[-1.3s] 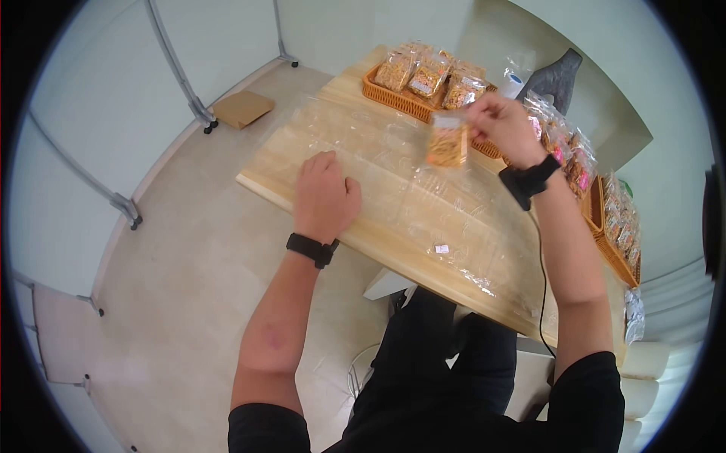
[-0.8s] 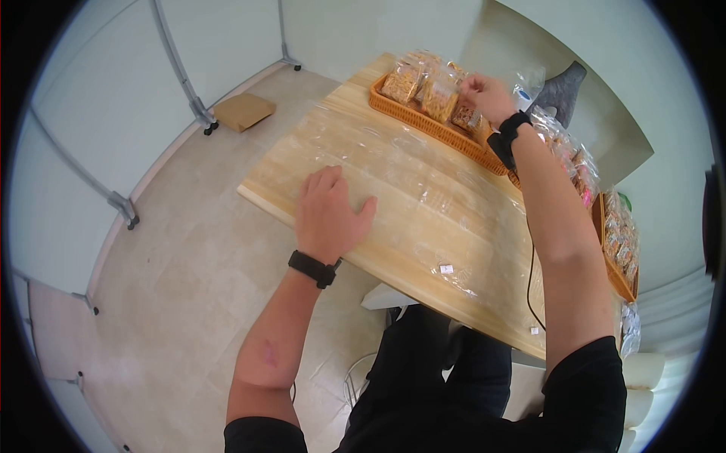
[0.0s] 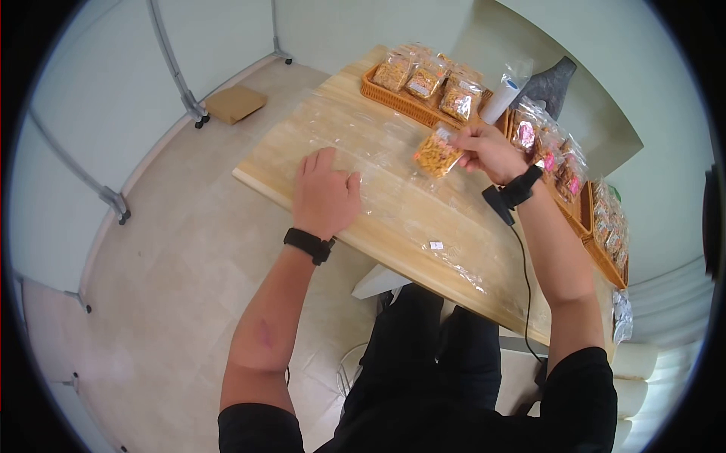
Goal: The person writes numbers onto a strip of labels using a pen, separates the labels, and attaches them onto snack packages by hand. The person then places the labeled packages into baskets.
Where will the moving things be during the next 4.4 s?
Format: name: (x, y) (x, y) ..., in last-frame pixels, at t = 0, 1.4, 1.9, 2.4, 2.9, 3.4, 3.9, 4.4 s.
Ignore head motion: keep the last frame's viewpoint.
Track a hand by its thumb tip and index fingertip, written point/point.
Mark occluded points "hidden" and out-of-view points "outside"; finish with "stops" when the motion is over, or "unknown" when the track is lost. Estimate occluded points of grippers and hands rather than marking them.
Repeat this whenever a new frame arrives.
yellow snack packet: (438, 152) (361, 140) stops
pink-label snack packet: (549, 162) (549, 162) (550, 166) (551, 169) (536, 211) (508, 223) (467, 192) (467, 192)
left hand: (356, 176)/(344, 179) (358, 176)/(340, 153) (355, 177)/(342, 164) (351, 177)/(335, 163) (463, 244)/(445, 222) (459, 235)/(441, 230) (466, 241)/(449, 232) (464, 244)/(456, 224)
right hand: (451, 138)/(457, 146) (404, 164)/(402, 160) (521, 135)/(529, 132) (549, 166)/(555, 158) (548, 189)/(551, 198) (526, 208)/(528, 215) (528, 196)/(522, 200) (569, 192)/(579, 174)

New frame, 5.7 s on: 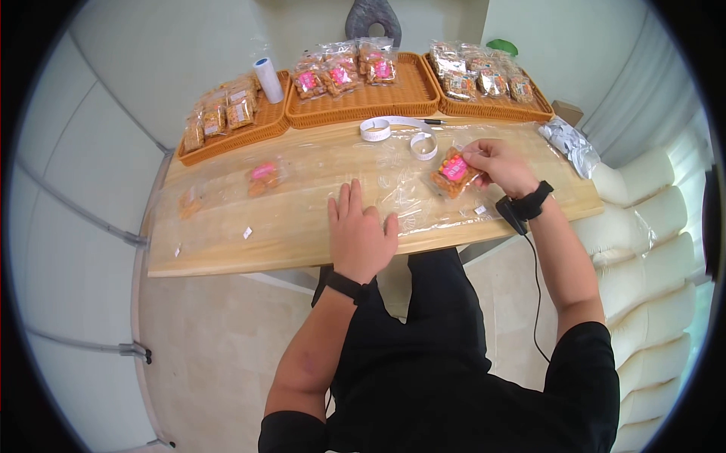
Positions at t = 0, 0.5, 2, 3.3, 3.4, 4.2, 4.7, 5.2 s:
pink-label snack packet: (454, 172) (428, 171) (383, 176) stops
mixed snack packet: (459, 86) (459, 86) (469, 70) (499, 159) (488, 162) (478, 164) stops
mixed snack packet: (492, 84) (492, 84) (492, 84) (492, 84) (492, 84) (486, 78) (549, 99) (580, 162)
left hand: (392, 218)/(371, 217) (376, 210)/(369, 216) (386, 218)/(372, 214) (480, 204)/(460, 201) (481, 203)/(461, 200) (490, 210)/(473, 200) (493, 216)/(481, 206) (551, 235)/(542, 218)
right hand: (465, 155)/(463, 158) (451, 167)/(454, 160) (468, 69)/(480, 59) (512, 148)/(518, 162) (510, 149)/(512, 161) (493, 91)/(495, 60) (553, 100)/(555, 98) (582, 159)/(588, 162)

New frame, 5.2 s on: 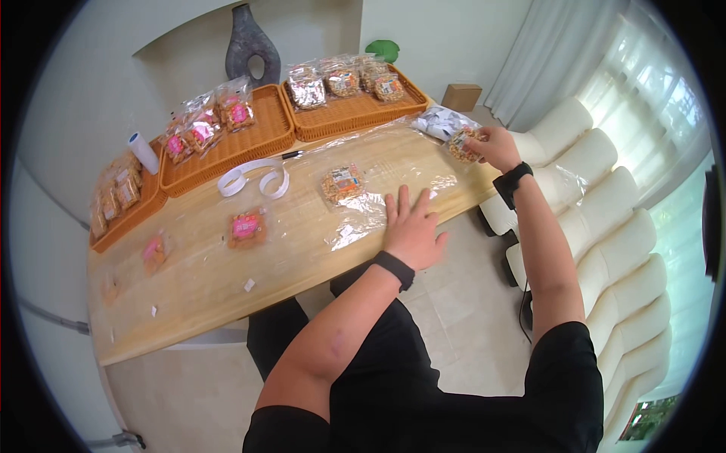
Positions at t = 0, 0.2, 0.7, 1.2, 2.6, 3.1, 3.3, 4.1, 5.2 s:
mixed snack packet: (465, 144) (460, 156) (440, 159) (421, 163) hidden (412, 163) stops
white label strip: (251, 170) (251, 170) (251, 170) (251, 170) (295, 159) (332, 245) (327, 266) (307, 287) (278, 290)
left hand: (442, 234)/(429, 219) (441, 230)/(423, 213) (436, 228)/(420, 211) (438, 226)/(423, 212) (254, 302)/(247, 292) (311, 303)/(287, 272) (296, 321)/(293, 316) (311, 368)/(323, 368) (296, 334)/(298, 324)
right hand: (465, 141)/(476, 141) (459, 149)/(472, 143) (440, 149)/(446, 150) (432, 145)/(442, 163) (315, 139)/(314, 138) (306, 250)/(297, 225) (305, 266)/(298, 231) (295, 212)/(303, 201) (329, 348)/(328, 342)

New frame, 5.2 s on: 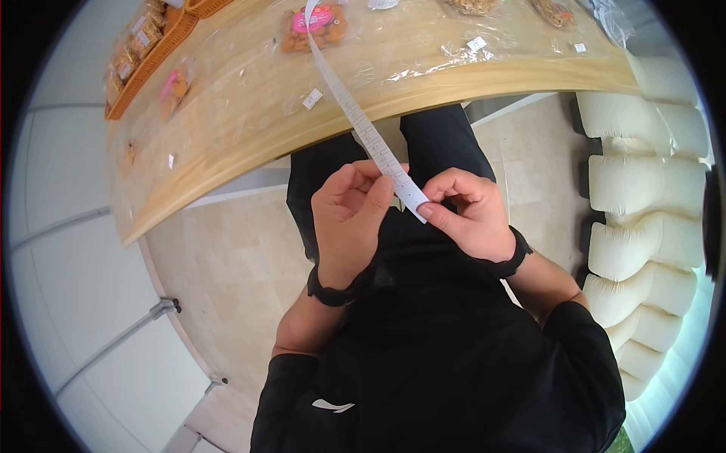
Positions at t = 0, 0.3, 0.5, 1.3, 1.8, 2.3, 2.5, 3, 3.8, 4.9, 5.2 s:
white label strip: (355, 113) (363, 107) (367, 103) (359, 110) (349, 114) (316, 85) (316, 74) (318, 72) (319, 70) (348, 91) (360, 97)
small white label: hidden hidden hidden hidden hidden (566, 80) (596, 50) (577, 49) (573, 47) (581, 47) (581, 47)
left hand: (381, 183)/(387, 167) (400, 188)/(400, 179) (405, 190)/(403, 183) (416, 185)/(422, 183) (416, 185)/(424, 179) (403, 181)/(413, 174) (403, 182)/(416, 178) (409, 184)/(417, 179) (408, 181)/(418, 174) (423, 176)/(423, 172) (430, 176)/(434, 172)
right hand: (421, 210)/(423, 201) (422, 208)/(423, 193) (427, 194)/(429, 171) (432, 197)/(431, 182) (432, 201)/(434, 192) (566, 89)/(574, 80) (595, 52)/(597, 51) (581, 50)/(584, 54) (575, 47)/(577, 51) (514, 145)/(517, 126) (441, 181)/(439, 163)

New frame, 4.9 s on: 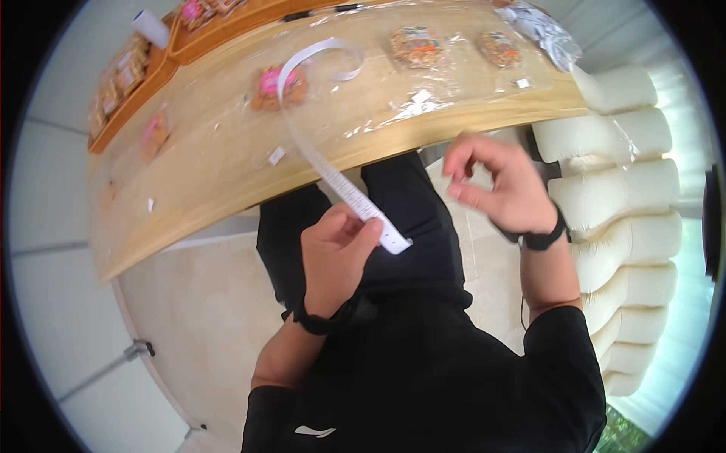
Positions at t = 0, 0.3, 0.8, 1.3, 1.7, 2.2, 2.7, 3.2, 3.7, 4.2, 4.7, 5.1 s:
white label strip: (309, 151) (319, 156) (310, 156) (300, 154) (299, 150) (300, 150) (301, 151) (301, 150) (298, 156) (297, 164) (287, 168) (252, 174)
small white label: hidden hidden hidden (390, 208) (422, 95) stops
left hand: (376, 222)/(376, 218) (382, 222)/(385, 218) (366, 216)/(377, 212) (359, 212)/(368, 214) (358, 215)/(367, 218) (360, 217)/(368, 219) (360, 217)/(368, 221) (360, 218)/(368, 223) (362, 215)/(369, 210) (349, 211)/(358, 204) (343, 213)/(355, 216) (286, 220)/(298, 223)
right hand: (453, 187)/(455, 171) (391, 225)/(387, 211) (383, 228)/(378, 215) (404, 209)/(407, 201) (427, 101)/(435, 93) (421, 101)/(428, 97) (420, 101)/(427, 97) (434, 88)/(435, 83) (370, 228)/(359, 210) (371, 222)/(353, 209) (367, 221)/(359, 222) (303, 166)/(311, 159)

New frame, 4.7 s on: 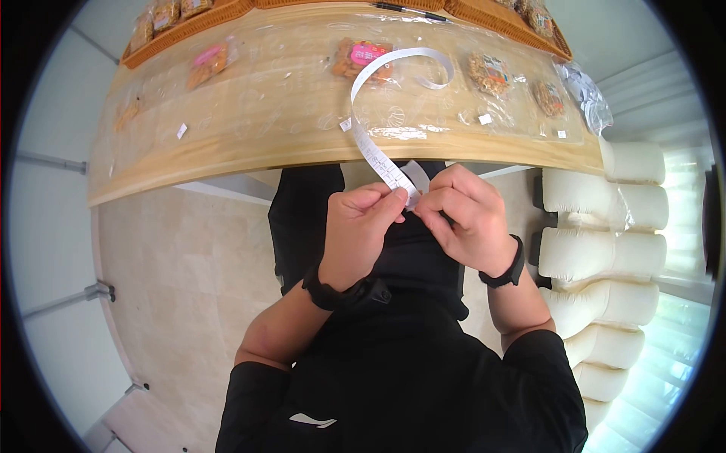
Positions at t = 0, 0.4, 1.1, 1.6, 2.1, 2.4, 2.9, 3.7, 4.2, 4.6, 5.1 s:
white label strip: (362, 136) (322, 130) (316, 142) (330, 142) (400, 136) (399, 132) (390, 138) (364, 131) (374, 137) (390, 127) (371, 136)
left hand: (401, 195)/(411, 202) (343, 186)/(353, 193) (338, 191)/(331, 204) (351, 191)/(358, 191) (427, 196)/(422, 163) (459, 209)/(443, 188) (444, 203)/(436, 186) (374, 176)/(406, 172) (384, 189)/(386, 171) (371, 189)/(379, 172) (362, 183)/(368, 177)
right hand: (424, 209)/(422, 206) (388, 138)/(396, 135) (345, 127)/(356, 127) (355, 120)/(364, 108) (420, 36)/(419, 36) (436, 22)/(436, 20) (424, 25)/(434, 21) (452, 56)/(461, 50) (385, 183)/(391, 177) (388, 181)/(395, 180) (380, 193)/(382, 180)

